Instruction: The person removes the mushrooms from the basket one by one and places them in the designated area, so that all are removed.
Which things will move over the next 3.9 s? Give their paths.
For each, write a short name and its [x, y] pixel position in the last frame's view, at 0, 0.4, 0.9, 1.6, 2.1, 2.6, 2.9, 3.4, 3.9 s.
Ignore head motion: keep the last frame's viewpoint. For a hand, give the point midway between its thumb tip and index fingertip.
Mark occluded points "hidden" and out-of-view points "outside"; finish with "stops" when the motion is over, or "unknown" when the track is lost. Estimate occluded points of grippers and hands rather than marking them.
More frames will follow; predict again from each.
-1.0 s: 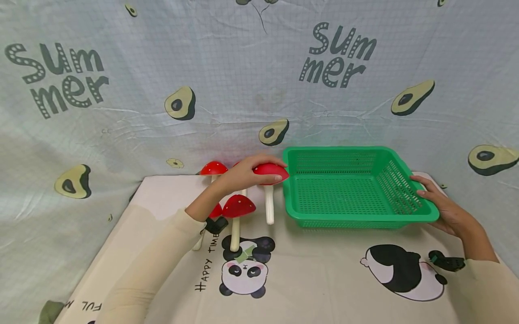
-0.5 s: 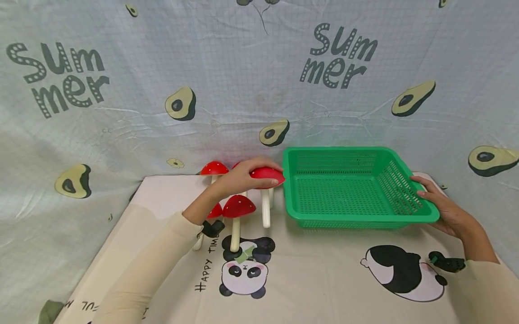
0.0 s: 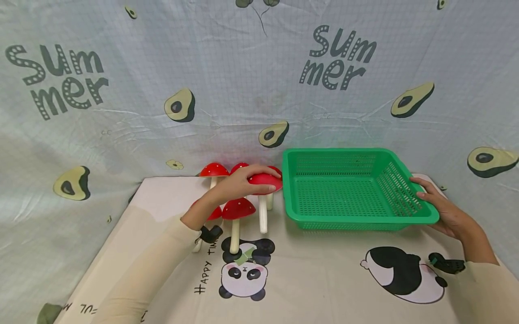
red-capped toy mushroom: [264, 196] [263, 199] [262, 203] [264, 213] [266, 217] [269, 219] [270, 220] stops
left hand: [272, 183] [271, 187] [271, 192] [273, 199] [273, 205] [276, 207] stops

